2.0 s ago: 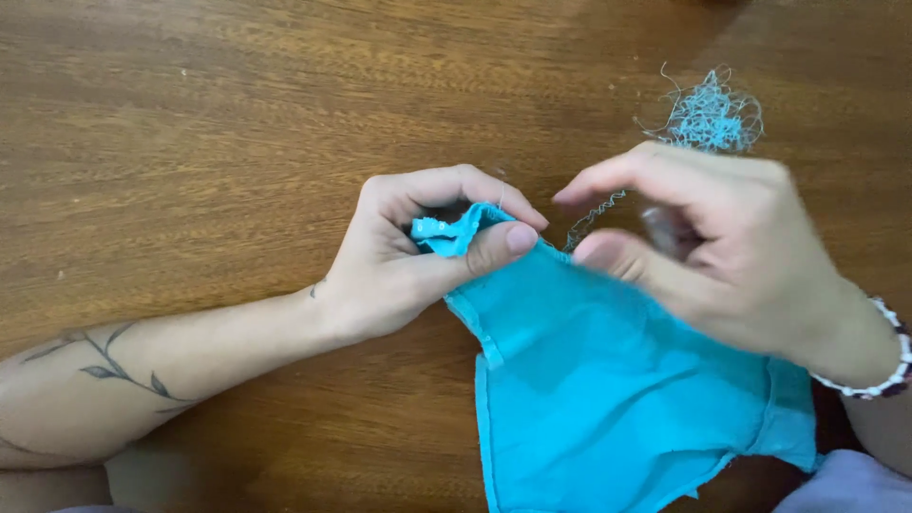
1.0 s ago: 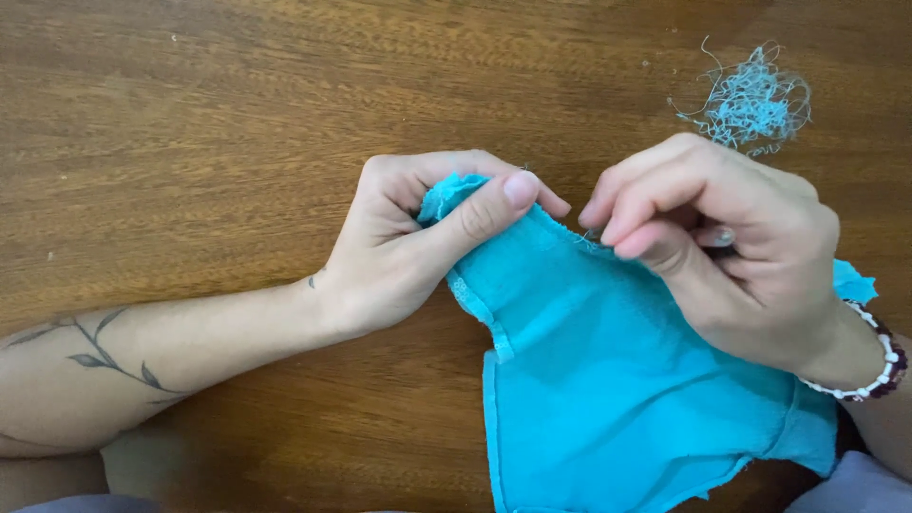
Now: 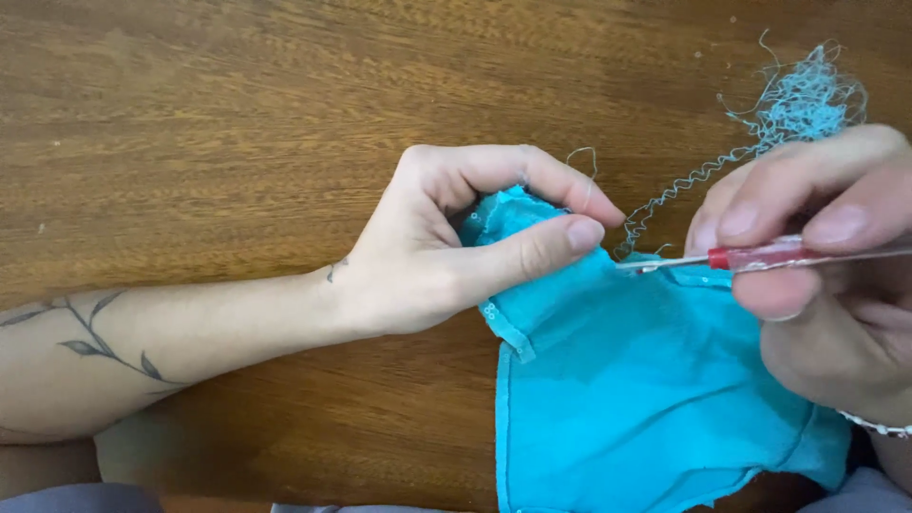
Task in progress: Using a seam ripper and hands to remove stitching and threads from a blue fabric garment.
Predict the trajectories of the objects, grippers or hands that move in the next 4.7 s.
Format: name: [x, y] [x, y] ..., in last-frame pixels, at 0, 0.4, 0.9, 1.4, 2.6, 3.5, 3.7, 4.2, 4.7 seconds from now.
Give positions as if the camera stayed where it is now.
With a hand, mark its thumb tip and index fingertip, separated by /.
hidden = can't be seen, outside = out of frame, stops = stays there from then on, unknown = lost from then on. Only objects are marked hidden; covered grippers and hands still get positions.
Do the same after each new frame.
blue fabric garment: [648, 385] [642, 384] [638, 382] [636, 381] [637, 378] [641, 388] [654, 395] [685, 422] [711, 440]
red and clear seam ripper: [770, 256] [765, 254] [757, 272] [752, 263] [738, 217] [710, 213] [705, 228] [694, 264] [653, 320]
left hand: [591, 238]/[609, 222] [584, 289]/[621, 222] [589, 278]/[623, 201] [587, 274]/[617, 207] [581, 278]/[619, 203] [589, 286]/[612, 212] [590, 294]/[605, 189] [599, 316]/[613, 192] [593, 329]/[606, 236]
right hand: [765, 293]/[819, 235] [776, 289]/[814, 219] [763, 304]/[789, 236] [761, 293]/[787, 224] [727, 240]/[753, 181] [706, 219]/[702, 201] [778, 230]/[720, 232] [613, 301]/[596, 270] [665, 258]/[610, 279]

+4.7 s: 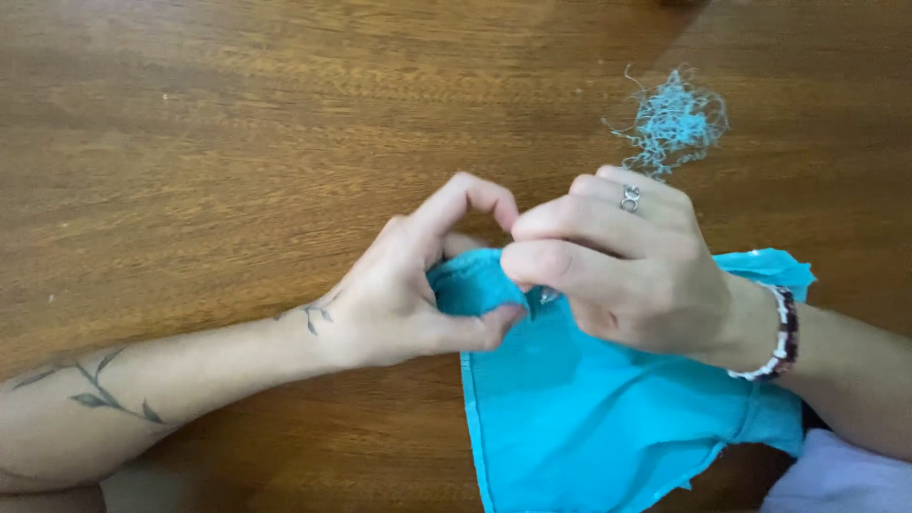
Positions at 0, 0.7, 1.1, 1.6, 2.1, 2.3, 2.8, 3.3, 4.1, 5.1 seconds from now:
blue fabric garment: [613, 388] [611, 368] [595, 369] [590, 370] [583, 368] [586, 373] [595, 378] [600, 376] [608, 360] [614, 366]
red and clear seam ripper: [550, 295] [731, 81] [590, 246] [556, 310] [567, 304] [563, 287] [572, 309] [563, 315] hidden [658, 179]
left hand: [519, 316]/[512, 236] [496, 245]/[494, 230] [489, 238]/[485, 230] [490, 236]/[479, 224] [493, 245]/[488, 209] [515, 285]/[518, 211] [505, 275]/[497, 218] [491, 243]/[469, 208] [499, 239]/[488, 216] [520, 363]/[502, 369]
right hand: [543, 243]/[518, 269] [682, 81]/[674, 61] [542, 277]/[538, 238] [545, 265]/[540, 278] [553, 262]/[542, 273] [557, 234]/[540, 264] [544, 276]/[527, 298] [556, 271]/[535, 296] [696, 114]/[690, 42] [632, 123]/[624, 154]

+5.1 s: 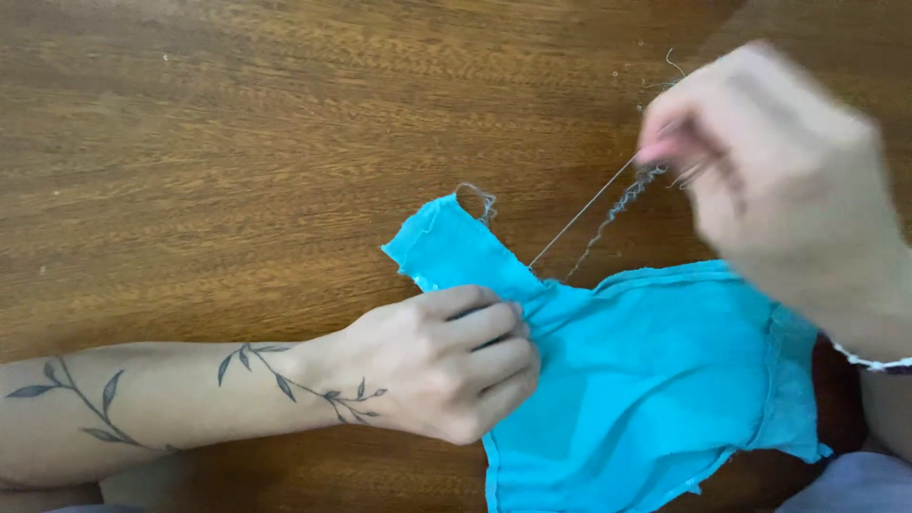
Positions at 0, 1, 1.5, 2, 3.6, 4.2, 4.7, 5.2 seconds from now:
red and clear seam ripper: [693, 172] [603, 269] [687, 208] hidden hidden [557, 284] hidden hidden
left hand: [534, 363]/[512, 366] [539, 397]/[513, 395] [542, 399]/[520, 393] [541, 391]/[536, 373] stops
right hand: [670, 110]/[658, 144] [611, 275]/[624, 272] [655, 218]/[674, 219] [775, 53]/[780, 60] [681, 108]/[695, 85] [579, 237]/[563, 265] [792, 39]/[754, 101] [610, 183]/[612, 164]

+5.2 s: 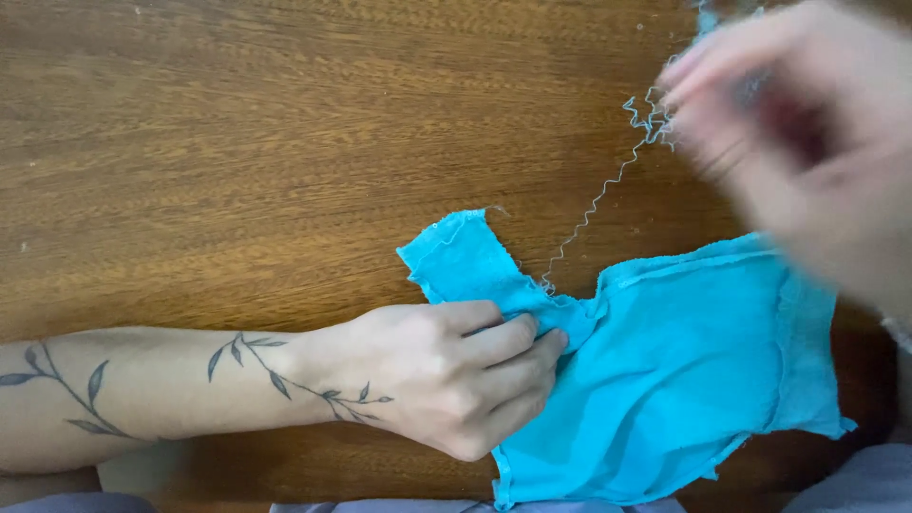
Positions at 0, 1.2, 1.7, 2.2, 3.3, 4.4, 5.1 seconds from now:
blue fabric garment: [644, 363] [651, 372] [661, 393] [663, 405] [631, 457] [677, 426] [679, 433]
red and clear seam ripper: hidden [735, 111] [614, 170] outside [735, 215] [676, 144] outside
tangle of blue threads: [698, 64] [698, 64] [779, 50] [834, 89] [834, 89] [834, 89] hidden
left hand: [543, 384]/[543, 358] [543, 385]/[544, 364] [548, 395]/[550, 375] [558, 411]/[552, 385] [534, 483]/[534, 458] [555, 444]/[557, 410] [559, 442]/[564, 409]
right hand: [628, 155]/[631, 134] [684, 100]/[692, 31] [614, 143]/[577, 103] [894, 59]/outside [757, 149]/[674, 88] [721, 68]/[657, 68] outside

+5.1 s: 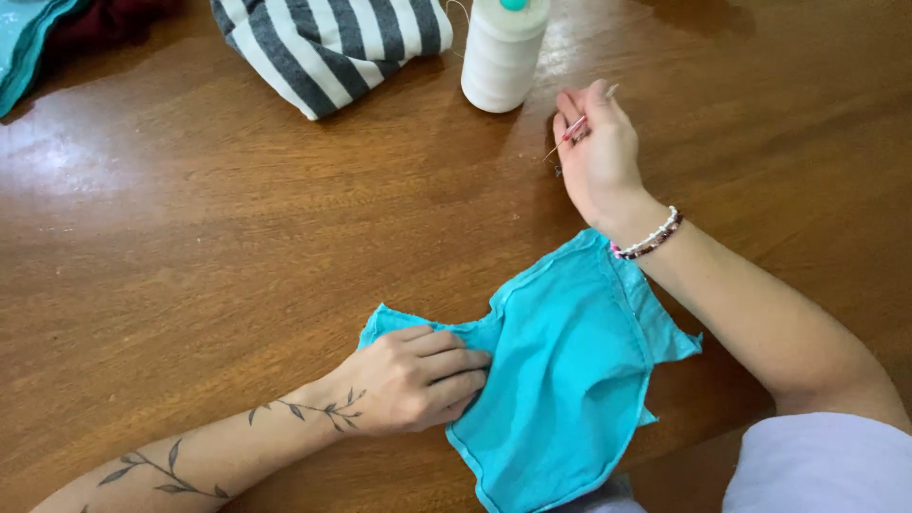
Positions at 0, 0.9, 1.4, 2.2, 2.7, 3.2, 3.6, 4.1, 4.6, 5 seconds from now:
blue fabric garment: [549, 363] [557, 359] [556, 348] [556, 354] [547, 363] [525, 339] [534, 344] [526, 348] [537, 340] [539, 343]
red and clear seam ripper: [581, 124] [603, 117] [608, 172] [539, 228] [489, 269] [492, 293] [494, 312] [544, 299] [587, 288] [616, 280]
left hand: [480, 396]/[482, 379] [488, 394]/[490, 377] [493, 393]/[490, 379] [472, 336]/[480, 305] [415, 281]/[407, 273] [370, 258]/[364, 263] [429, 311]/[415, 306] [408, 300]/[409, 294] [364, 280]/[385, 278] [345, 266]/[361, 273]
right hand: [603, 80]/[575, 94] [606, 81]/[596, 108] [599, 134]/[582, 162] [558, 213]/[559, 219] [471, 285]/[483, 276] [466, 286]/[470, 283] [451, 317]/[464, 301] [485, 287]/[486, 283] [591, 296]/[613, 286] [611, 298]/[630, 290]

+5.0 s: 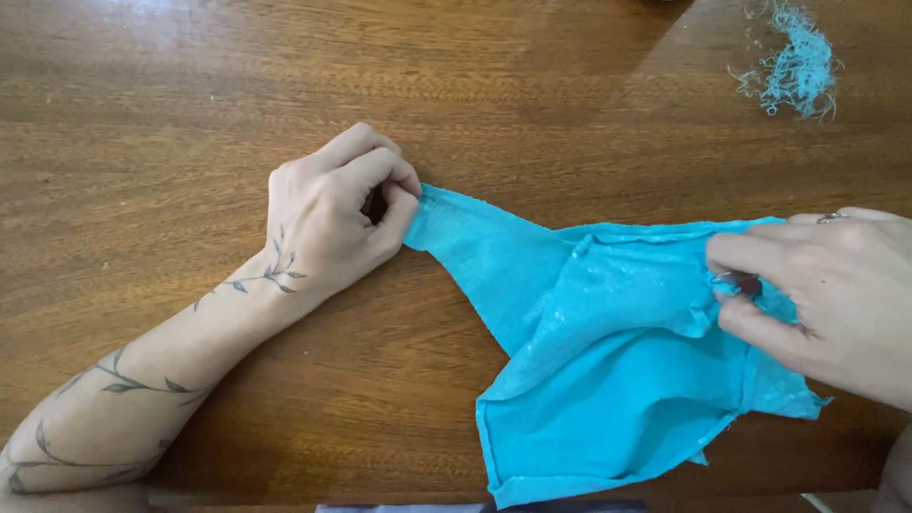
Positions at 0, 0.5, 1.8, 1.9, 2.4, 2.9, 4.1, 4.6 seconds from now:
blue fabric garment: [610, 339] [610, 340] [598, 335] [597, 333] [588, 321] [585, 314] [583, 316] [590, 312]
red and clear seam ripper: [732, 282] [692, 335] [609, 227] [639, 242] [679, 223] [670, 198] [726, 211] hidden
left hand: [391, 178]/[409, 192] [541, 244]/[548, 234] [554, 233]/[546, 204] [551, 238]/[543, 206] [545, 233]/[528, 194] [562, 256]/[560, 244] [549, 248]/[545, 242] [548, 247]/[541, 243]
right hand: [716, 302]/[746, 299] [695, 351]/[703, 348] [573, 253]/[580, 243] [589, 264]/[596, 264] [623, 247]/[632, 258] [618, 214]/[627, 229] [655, 181]/[677, 204] unknown

